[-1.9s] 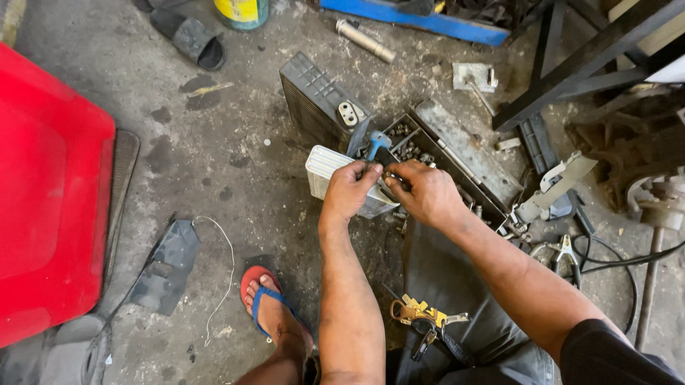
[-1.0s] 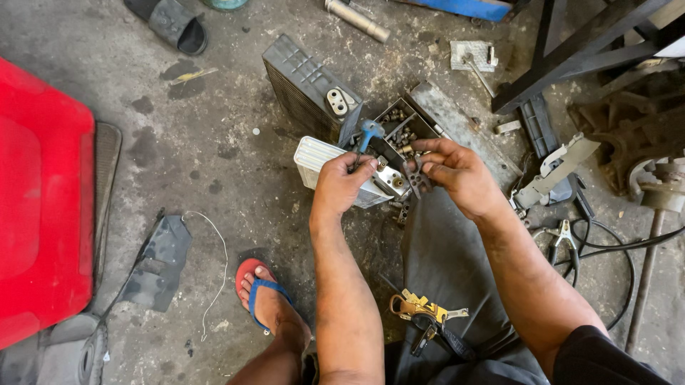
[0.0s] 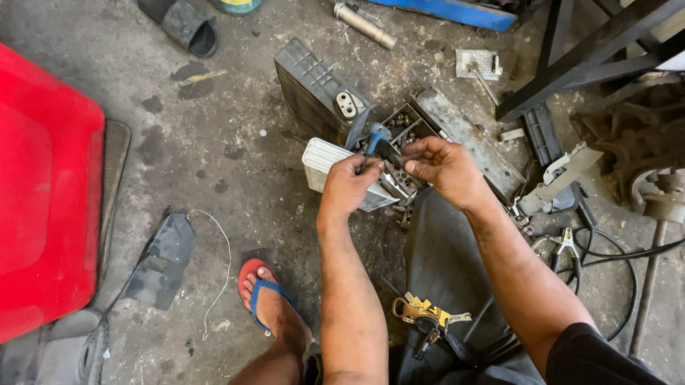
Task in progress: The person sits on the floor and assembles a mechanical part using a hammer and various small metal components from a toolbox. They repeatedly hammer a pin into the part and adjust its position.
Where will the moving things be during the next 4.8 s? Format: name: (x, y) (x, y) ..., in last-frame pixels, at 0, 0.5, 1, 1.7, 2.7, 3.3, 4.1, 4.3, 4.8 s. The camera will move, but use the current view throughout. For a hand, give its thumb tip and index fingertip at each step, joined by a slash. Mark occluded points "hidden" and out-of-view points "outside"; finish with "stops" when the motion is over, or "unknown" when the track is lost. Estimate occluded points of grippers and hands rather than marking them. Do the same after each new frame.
silver-white evaporator core: (337, 172) (337, 173) (337, 171) (334, 172) (334, 175) (336, 173) (351, 167) (352, 164) (355, 163)
metal plate with holes and brass fitting: (413, 158) (412, 159) (412, 160) (400, 185) (393, 175) (404, 187) (399, 187) (395, 185) (397, 181)
left hand: (381, 166)/(380, 164) (382, 165)/(380, 165) (383, 164)/(380, 166) (384, 169)/(378, 165) (380, 167)/(379, 165) (379, 170)/(376, 170) (386, 180)/(382, 167) stops
right hand: (408, 165)/(404, 152) (406, 169)/(402, 154) (405, 167)/(403, 158) (395, 196)/(407, 169) (391, 170)/(393, 161) (415, 196)/(423, 174) (397, 205)/(408, 181) (395, 203)/(408, 182) (399, 200)/(410, 176)

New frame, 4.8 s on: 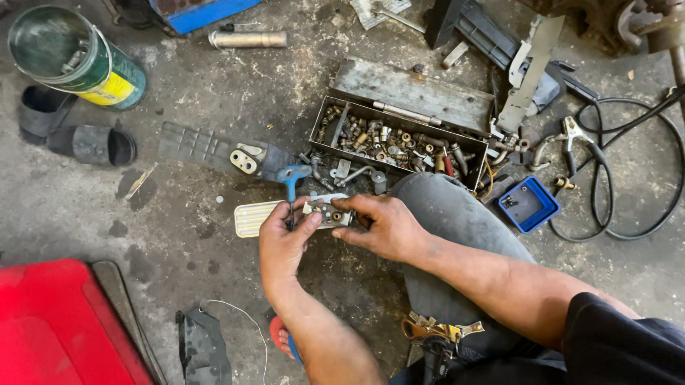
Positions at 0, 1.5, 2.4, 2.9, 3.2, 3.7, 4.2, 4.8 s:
blue T-handle hex key: (291, 184) (283, 167) (268, 194) (270, 199) (272, 196) (275, 195) (279, 196) (282, 192)
silver-white evaporator core: (280, 218) (283, 193) (267, 227) (264, 226) (279, 217) (288, 205) (286, 203) (292, 203)
metal plate with holes and brass fitting: (330, 214) (326, 193) (303, 222) (303, 233) (308, 237) (314, 235) (318, 236) (321, 233)
left hand: (318, 215)/(309, 200) (307, 201)/(300, 187) (289, 223)/(283, 209) (289, 234)/(285, 217) (296, 234)/(289, 216) (301, 235)/(291, 214) (304, 235)/(294, 211) (310, 232)/(299, 208)
right hand: (337, 237)/(337, 204) (348, 220)/(344, 182) outside/(596, 374) (420, 203)/(419, 197) (398, 156)/(387, 145) (348, 129)/(350, 128) (347, 125)/(363, 129) (381, 132)/(387, 139)

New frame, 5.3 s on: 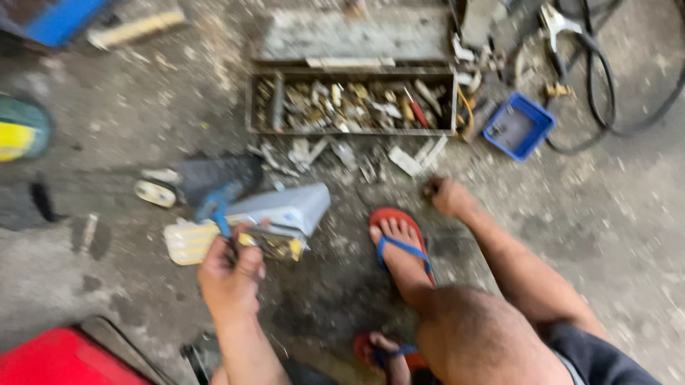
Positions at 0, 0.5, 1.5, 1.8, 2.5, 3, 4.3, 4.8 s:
blue T-handle hex key: (218, 212) (213, 217) (218, 223) (222, 222) (232, 228) (232, 230) (233, 235) (262, 196)
silver-white evaporator core: (252, 226) (256, 227) (261, 229) (264, 228) (267, 226) (263, 223) (266, 227) (264, 210)
metal plate with holes and brass fitting: (274, 245) (265, 248) (271, 255) (276, 256) (288, 263) (288, 265) (287, 270) (318, 232)
left hand: (254, 243)/(243, 221) (248, 255)/(238, 230) (256, 264)/(244, 234) (262, 265)/(249, 233) (271, 270)/(259, 239) (269, 272)/(259, 241) (270, 278)/(259, 246) (296, 240)/(283, 212)
right hand: (425, 189)/(424, 187) (435, 202)/(437, 192) (428, 198)/(431, 193) (433, 196)/(433, 187) (362, 115)/(357, 107) (373, 98)/(384, 103) (373, 98)/(361, 97) (389, 103)/(389, 93)

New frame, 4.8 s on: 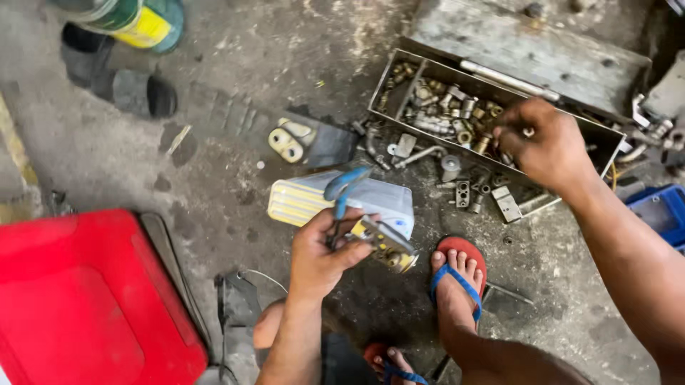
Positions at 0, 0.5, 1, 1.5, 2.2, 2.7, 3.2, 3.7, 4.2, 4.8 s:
blue T-handle hex key: (342, 192) (340, 197) (339, 206) (326, 205) (348, 224) (348, 226) (343, 219) (328, 214) (313, 211) (308, 221)
silver-white evaporator core: (340, 206) (316, 216) (310, 221) (308, 220) (313, 219) (314, 222) (310, 219) (298, 216) (307, 207) (328, 213)
metal plate with holes and brass fitting: (387, 246) (388, 248) (376, 257) (375, 257) (379, 263) (381, 266) (379, 265) (371, 257) (360, 261) (368, 270)
left hand: (364, 247)/(356, 214) (366, 250)/(360, 217) (364, 260)/(358, 225) (357, 262)/(346, 245) (361, 276)/(358, 265) (360, 277)/(359, 266) (359, 274)/(357, 262) (345, 263)/(345, 252) (334, 268)/(328, 249) (321, 278)/(325, 257)
right hand: (498, 135)/(502, 124) (362, 230)/(370, 230) (370, 238)/(368, 230) (368, 238)/(368, 230) (351, 242)/(366, 238) (352, 244)/(357, 235) (352, 258)/(350, 237) (350, 232)/(350, 231) (348, 248)/(345, 226) (350, 259)/(341, 232)

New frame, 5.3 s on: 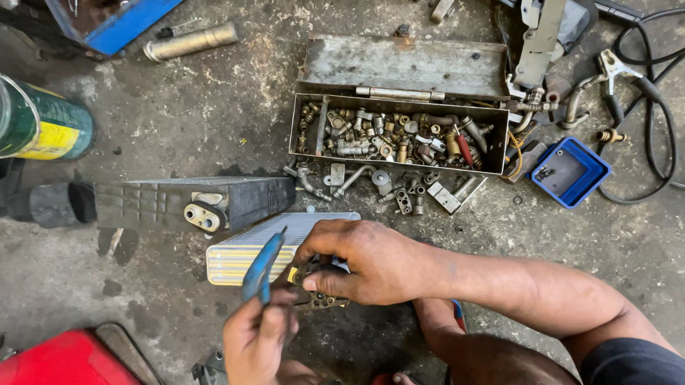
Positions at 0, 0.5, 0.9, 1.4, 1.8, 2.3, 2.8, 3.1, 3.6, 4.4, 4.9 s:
blue T-handle hex key: (262, 272) (356, 303) hidden hidden hidden hidden hidden hidden (376, 247) stops
silver-white evaporator core: (276, 252) (283, 251) (286, 250) (287, 249) (291, 249) (293, 247) (293, 244) (294, 238) (299, 238) (297, 245) (311, 233)
metal plate with holes and brass fitting: (323, 298) (323, 292) (336, 276) (342, 280) (342, 290) (343, 275) (342, 271) (338, 272) (324, 275) (304, 285) (314, 267)
left hand: (272, 316)/(283, 304) (344, 315)/(336, 310) (377, 354)/(371, 322) (314, 248)/(314, 231) (318, 250)/(320, 237) (311, 257)/(323, 243) (309, 255)/(316, 239) (314, 264)/(314, 239) (299, 270)/(311, 244) (282, 288)/(293, 254) (293, 277)/(300, 244)
right hand: (311, 291)/(301, 262) (309, 278)/(304, 253) (344, 246)/(337, 240) (345, 306)/(329, 259) (346, 303)/(333, 280) (336, 293)/(336, 268) (332, 289)/(335, 260) (330, 294)/(332, 266) (326, 300)/(332, 277) (322, 317)/(328, 294) (334, 305)/(334, 281)

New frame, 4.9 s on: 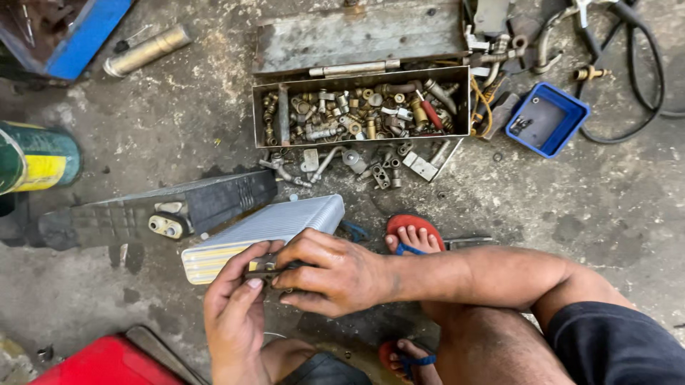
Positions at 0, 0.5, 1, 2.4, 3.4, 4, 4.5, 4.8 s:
silver-white evaporator core: (262, 237) (260, 248) (248, 249) (245, 247) (244, 253) (232, 256) (237, 253) (237, 253)
metal plate with holes and brass fitting: (270, 269) (278, 282) (284, 283) (300, 273) (312, 274) (298, 279) (303, 274) (303, 274)
small flat metal tab with hole: (310, 160) hidden hidden (303, 213) (275, 262) (268, 268) (278, 268) (279, 269)
left hand: (256, 282)/(262, 248) (257, 288)/(265, 252) (261, 288)/(266, 251) (275, 278)/(280, 242) (288, 280)/(281, 248) (289, 293)/(268, 278) (288, 286)/(270, 272) (289, 284)/(272, 266)
right hand: (288, 306)/(279, 283) (300, 176)/(297, 166) (321, 180)/(307, 157) (309, 226)/(305, 204) (281, 266)/(274, 253) (277, 269)/(277, 252) (288, 255)/(271, 237) (288, 254)/(271, 236)

